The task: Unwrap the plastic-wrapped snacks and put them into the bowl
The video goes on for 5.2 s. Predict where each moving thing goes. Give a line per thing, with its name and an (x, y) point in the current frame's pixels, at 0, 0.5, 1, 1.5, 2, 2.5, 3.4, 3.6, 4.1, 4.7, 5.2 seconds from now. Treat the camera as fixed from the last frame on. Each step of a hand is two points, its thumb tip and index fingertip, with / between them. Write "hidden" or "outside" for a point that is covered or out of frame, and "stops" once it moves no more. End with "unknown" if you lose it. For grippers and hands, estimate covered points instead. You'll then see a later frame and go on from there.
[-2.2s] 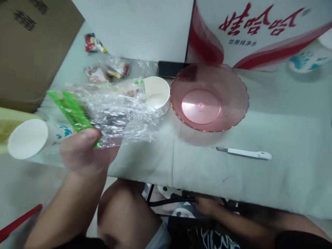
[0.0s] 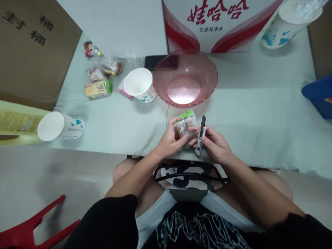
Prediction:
green-edged cracker packets: (185, 125) (176, 119) (177, 125) (178, 131) (191, 128) (189, 131) (201, 139) (228, 136) (177, 97) (184, 98) (184, 98)
clear plastic wrap: (185, 127) (177, 120) (177, 125) (177, 129) (189, 128) (188, 137) (177, 139) (181, 138) (180, 142) (185, 130) (194, 135)
white utility knife: (201, 136) (193, 134) (215, 125) (225, 124) stops
left hand: (191, 138)/(182, 120) (182, 130)/(167, 113) unknown
right hand: (201, 137)/(194, 133) (191, 140)/(192, 137) (215, 127)/(213, 125) (192, 142)/(189, 138) (210, 138)/(206, 132) (205, 146)/(198, 143) (197, 143)/(192, 130) (209, 139)/(210, 127) (175, 101)/(180, 93) (201, 144)/(197, 142) (230, 128)/(232, 115)

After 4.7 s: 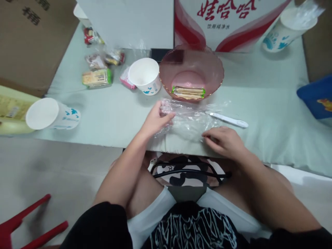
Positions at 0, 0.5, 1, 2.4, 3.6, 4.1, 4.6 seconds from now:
clear plastic wrap: (189, 123) (199, 128) (193, 140) (178, 136) (186, 135) (196, 130) (198, 131)
left hand: (176, 113)/(169, 108) (179, 121)/(172, 108) (160, 101)/(157, 117) (165, 106)/(163, 119) (164, 109)/(159, 110) (158, 100)/(151, 96) (168, 117)/(165, 106)
right hand: (205, 137)/(200, 136) (234, 122)/(237, 109) (238, 118)/(239, 114) (201, 140)/(197, 140) (222, 125)/(215, 124) (251, 106)/(246, 102) (232, 120)/(229, 113)

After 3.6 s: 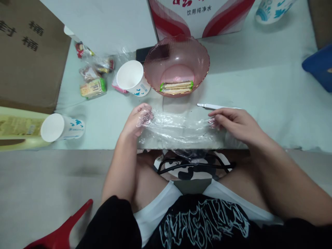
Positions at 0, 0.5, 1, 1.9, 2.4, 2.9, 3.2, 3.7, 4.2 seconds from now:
clear plastic wrap: (177, 131) (186, 125) (188, 125) (184, 161) (186, 133) (185, 139) (178, 137) (183, 124) (183, 130)
left hand: (153, 108)/(149, 110) (143, 101)/(136, 98) (156, 115)/(153, 106) (170, 124)/(167, 124) (162, 118)/(176, 109) (172, 117)/(173, 118) (176, 122)/(173, 114) (177, 118)/(174, 113) (169, 123)/(171, 122)
right hand: (212, 117)/(206, 116) (240, 92)/(236, 88) (221, 109)/(218, 102) (196, 127)/(190, 121) (192, 116)/(194, 119) (201, 123)/(197, 125) (195, 123)/(199, 97) (189, 123)/(190, 121) (201, 123)/(196, 130)

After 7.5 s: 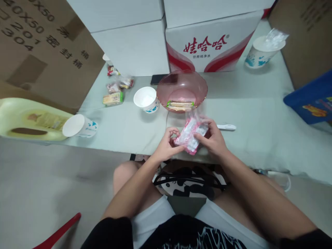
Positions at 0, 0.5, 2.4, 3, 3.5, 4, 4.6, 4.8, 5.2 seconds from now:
white utility knife: (221, 127) (221, 127) (200, 130) (210, 129) stops
pink wafer packets: (191, 136) (182, 137) (160, 119) (180, 137) (184, 136) (183, 137) (213, 131) (213, 97) (184, 94)
clear plastic wrap: (192, 131) (180, 136) (159, 118) (178, 138) (181, 137) (178, 148) (172, 149) stops
left hand: (189, 147)/(180, 134) (183, 143)/(185, 126) (162, 124)/(154, 116) (169, 134)/(167, 124) (173, 140)/(172, 137) (163, 123)/(162, 128) (157, 119)/(157, 123) stops
right hand: (193, 133)/(198, 124) (188, 137)/(181, 134) (199, 132)/(199, 129) (196, 134)/(192, 134) (199, 136)/(193, 130) (184, 149)/(186, 139) (220, 132)/(215, 130) (217, 100)/(214, 97) (189, 97)/(186, 91)

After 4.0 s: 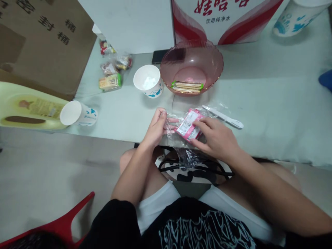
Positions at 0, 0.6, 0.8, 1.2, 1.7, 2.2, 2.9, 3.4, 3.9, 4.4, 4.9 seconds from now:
pink wafer packets: (190, 125) (227, 119) (231, 76) (189, 75) stops
clear plastic wrap: (186, 138) (182, 138) (183, 138) (184, 138) (174, 140) (188, 135) (188, 122) (186, 120) (183, 143) (187, 136) (190, 116)
left hand: (168, 110)/(167, 116) (161, 105)/(161, 110) (161, 107)/(161, 112) (162, 106)/(163, 111) (170, 119)/(167, 123) (153, 97)/(160, 98) (148, 106)/(142, 106) (157, 113)/(151, 115) (173, 119)/(169, 122) (157, 97)/(178, 102) (179, 124)/(178, 118)
right hand: (192, 138)/(194, 128) (240, 119)/(232, 117) (244, 77)/(236, 75) (198, 78)/(195, 70) (200, 117)/(203, 101) (210, 111)/(214, 104) (233, 105)/(233, 93) (224, 113)/(225, 115) (229, 109)/(225, 103) (191, 129)/(192, 129) (202, 117)/(203, 121)

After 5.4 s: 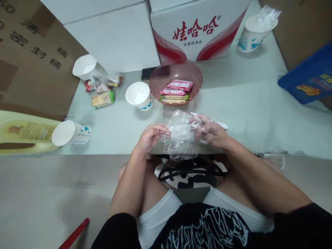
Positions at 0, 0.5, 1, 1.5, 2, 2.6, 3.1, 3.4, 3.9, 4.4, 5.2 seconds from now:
clear plastic wrap: (181, 135) (181, 136) (183, 134) (179, 132) (180, 129) (182, 129) (180, 126) (176, 128) (137, 92) (137, 96) (137, 96)
left hand: (162, 130)/(167, 132) (172, 134)/(164, 120) (177, 131)/(174, 119) (170, 126)/(166, 121) (171, 129)/(167, 121) (184, 137)/(182, 119) (182, 132)/(181, 129) (175, 129)/(168, 127) (132, 96)/(133, 91) (142, 88)/(137, 82) (119, 76)/(117, 79)
right hand: (195, 136)/(197, 142) (193, 129)/(195, 110) (191, 129)/(193, 110) (188, 128)/(184, 122) (190, 129)/(190, 119) (183, 135)/(188, 136) (185, 130)/(188, 118) (183, 133)/(184, 123) (184, 133)/(179, 123) (186, 131)/(177, 125) (184, 132)/(177, 130)

